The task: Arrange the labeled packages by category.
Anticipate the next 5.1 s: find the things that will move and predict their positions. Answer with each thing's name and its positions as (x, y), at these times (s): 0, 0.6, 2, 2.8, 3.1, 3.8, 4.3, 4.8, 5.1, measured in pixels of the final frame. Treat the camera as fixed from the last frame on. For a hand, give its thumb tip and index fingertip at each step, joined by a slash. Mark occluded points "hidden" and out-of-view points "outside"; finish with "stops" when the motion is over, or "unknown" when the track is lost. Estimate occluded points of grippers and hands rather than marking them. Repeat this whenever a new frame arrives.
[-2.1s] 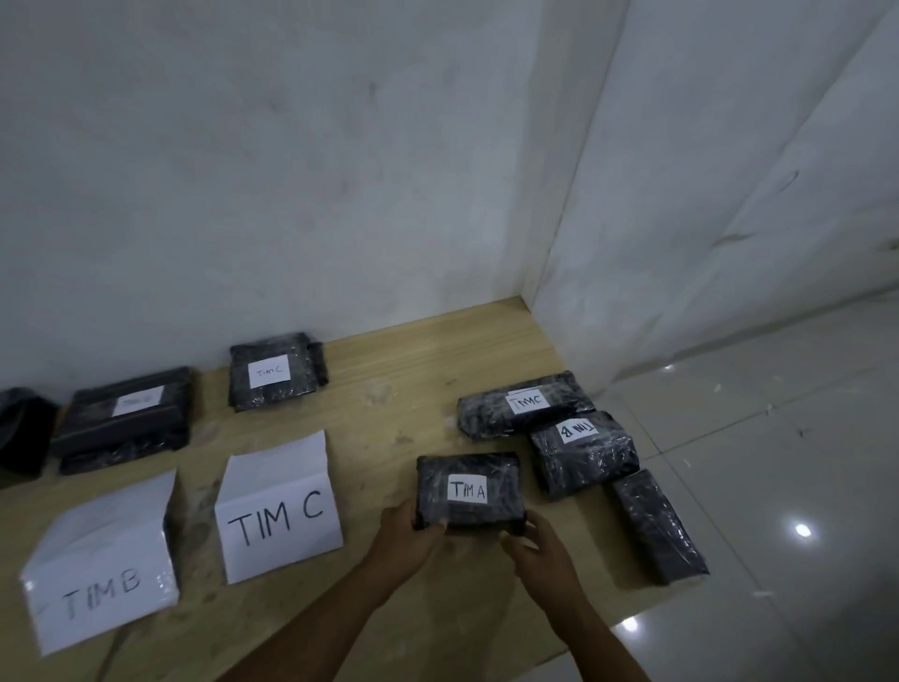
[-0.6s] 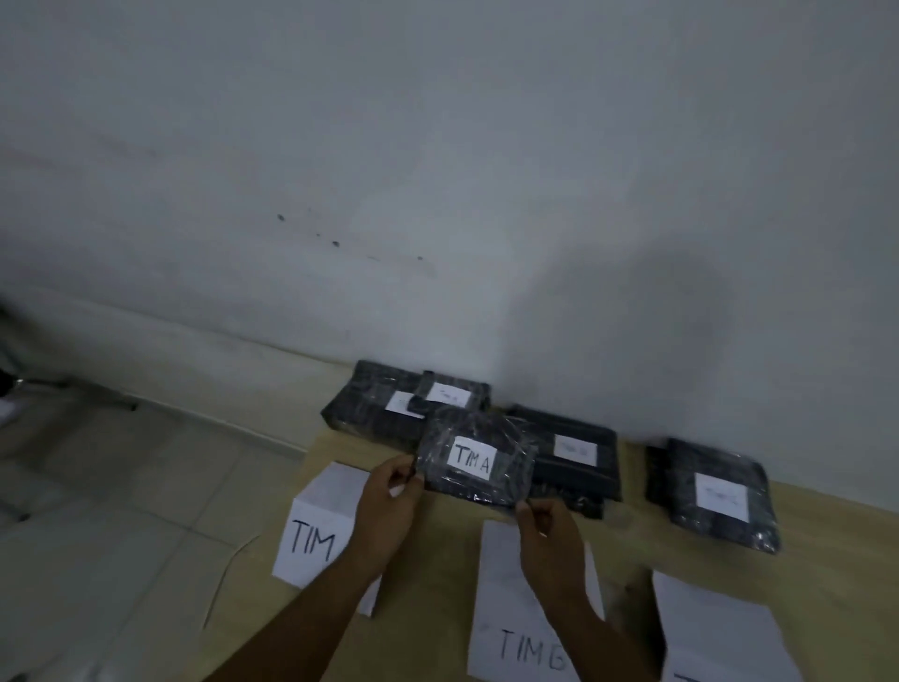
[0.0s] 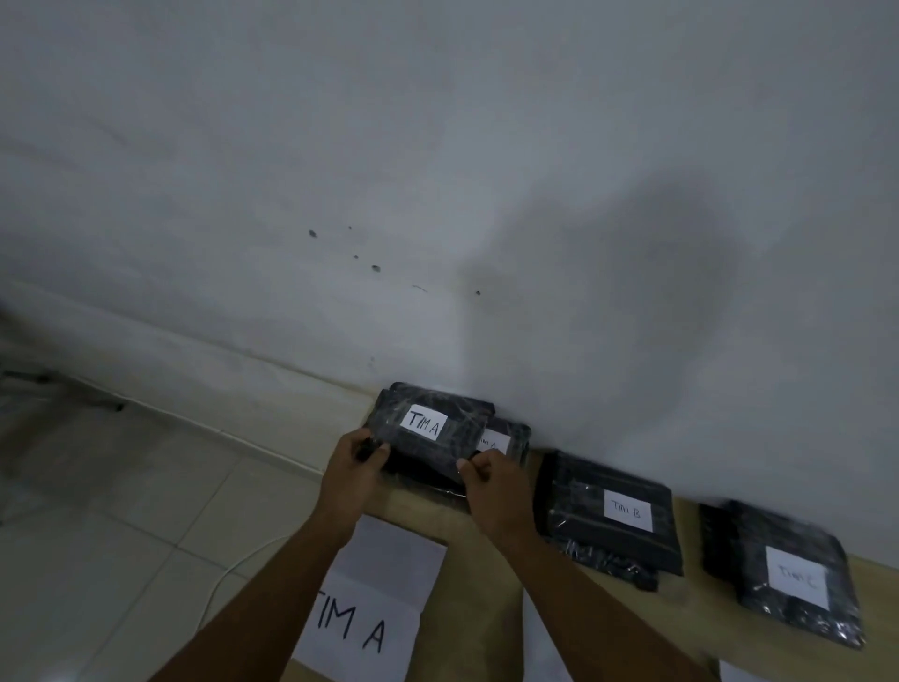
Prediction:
black package labeled TIM B: outside outside outside outside outside (807, 631) (623, 508) (613, 489) (621, 493)
left hand: (385, 449)/(377, 436) (461, 536)/(462, 523) outside outside outside (815, 679)/(762, 663) (609, 534)/(586, 531) (620, 543)/(608, 516) (646, 576)/(629, 547)
right hand: (461, 458)/(468, 473) (535, 560)/(535, 565) outside outside outside outside (690, 556)/(682, 531) (689, 499)/(685, 503) (722, 555)/(719, 550)

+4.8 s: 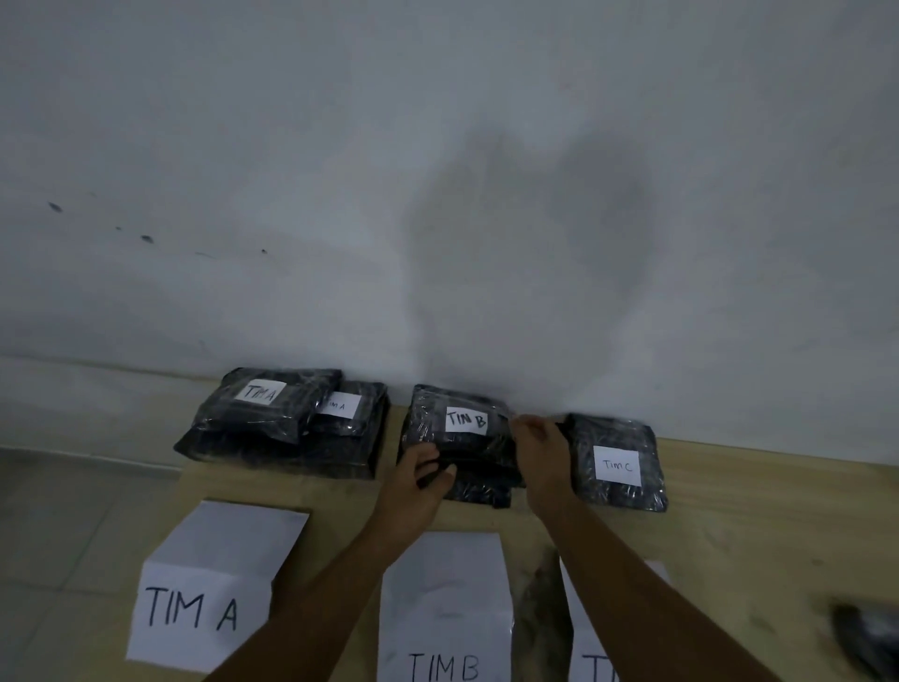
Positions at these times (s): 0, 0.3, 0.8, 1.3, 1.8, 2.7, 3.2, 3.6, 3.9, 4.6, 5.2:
boxy black package labeled Tim A: outside outside outside outside outside outside (494, 535) (329, 417) (311, 361) (288, 377) (289, 367)
left hand: (453, 470)/(443, 449) (469, 494)/(459, 472) (703, 667)/(695, 652) outside outside outside (453, 573)/(442, 577) (265, 438)/(256, 423) (249, 379)/(244, 359) (245, 399)/(229, 368) (300, 421)/(295, 401)
right hand: (514, 419)/(515, 423) (537, 460)/(537, 457) (748, 650)/(734, 650) outside outside outside (553, 591)/(570, 570) (368, 453)/(371, 448) (343, 382)/(345, 379) (339, 416)/(345, 397) (346, 453)/(351, 429)

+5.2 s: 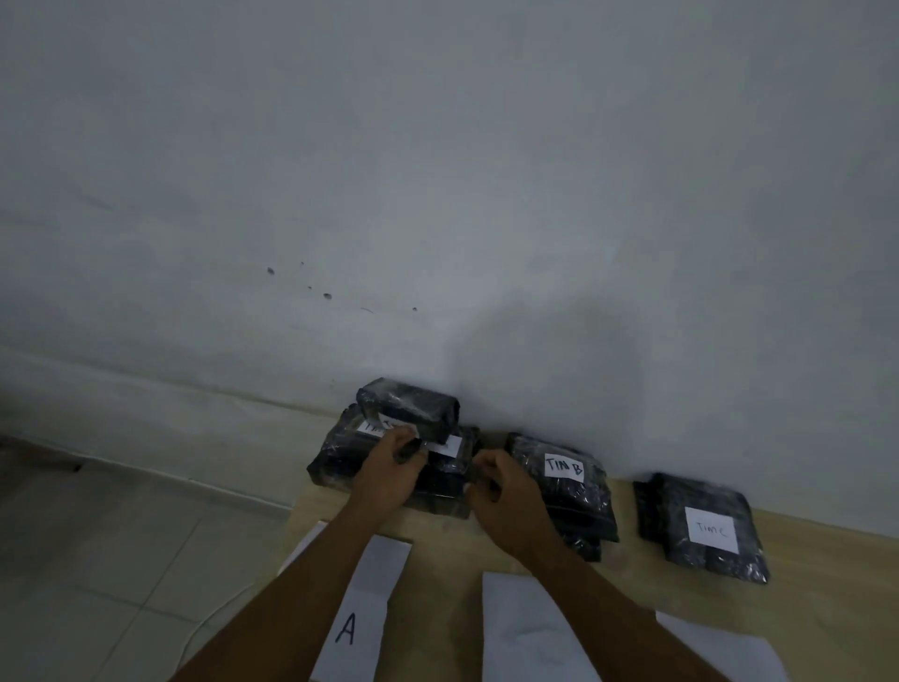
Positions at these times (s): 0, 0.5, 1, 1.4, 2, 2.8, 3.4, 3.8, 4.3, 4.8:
small narrow black package labeled TIM C: outside outside outside outside outside (837, 607) (712, 488) stops
left hand: (427, 450)/(420, 433) (456, 476)/(453, 466) (712, 657)/(711, 624) outside outside (822, 616)/(810, 596) (712, 507)/(699, 484) (742, 527)/(716, 495) outside outside
right hand: (467, 482)/(471, 461) (519, 509)/(523, 488) (790, 681)/(798, 669) outside outside (894, 637)/outside (772, 519)/(769, 505) (827, 567)/(825, 555) outside outside

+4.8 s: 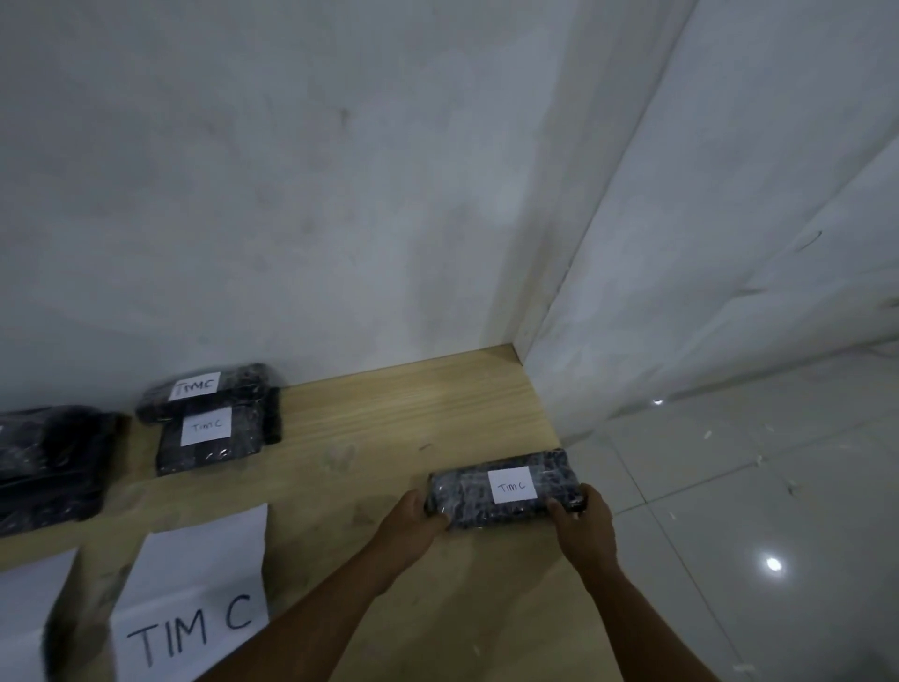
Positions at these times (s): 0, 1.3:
long black package labeled TIM C: (506, 489) (225, 479)
left hand: (449, 510)/(432, 495) (143, 506)/(145, 494)
right hand: (548, 506)/(562, 499) (283, 487)/(304, 461)

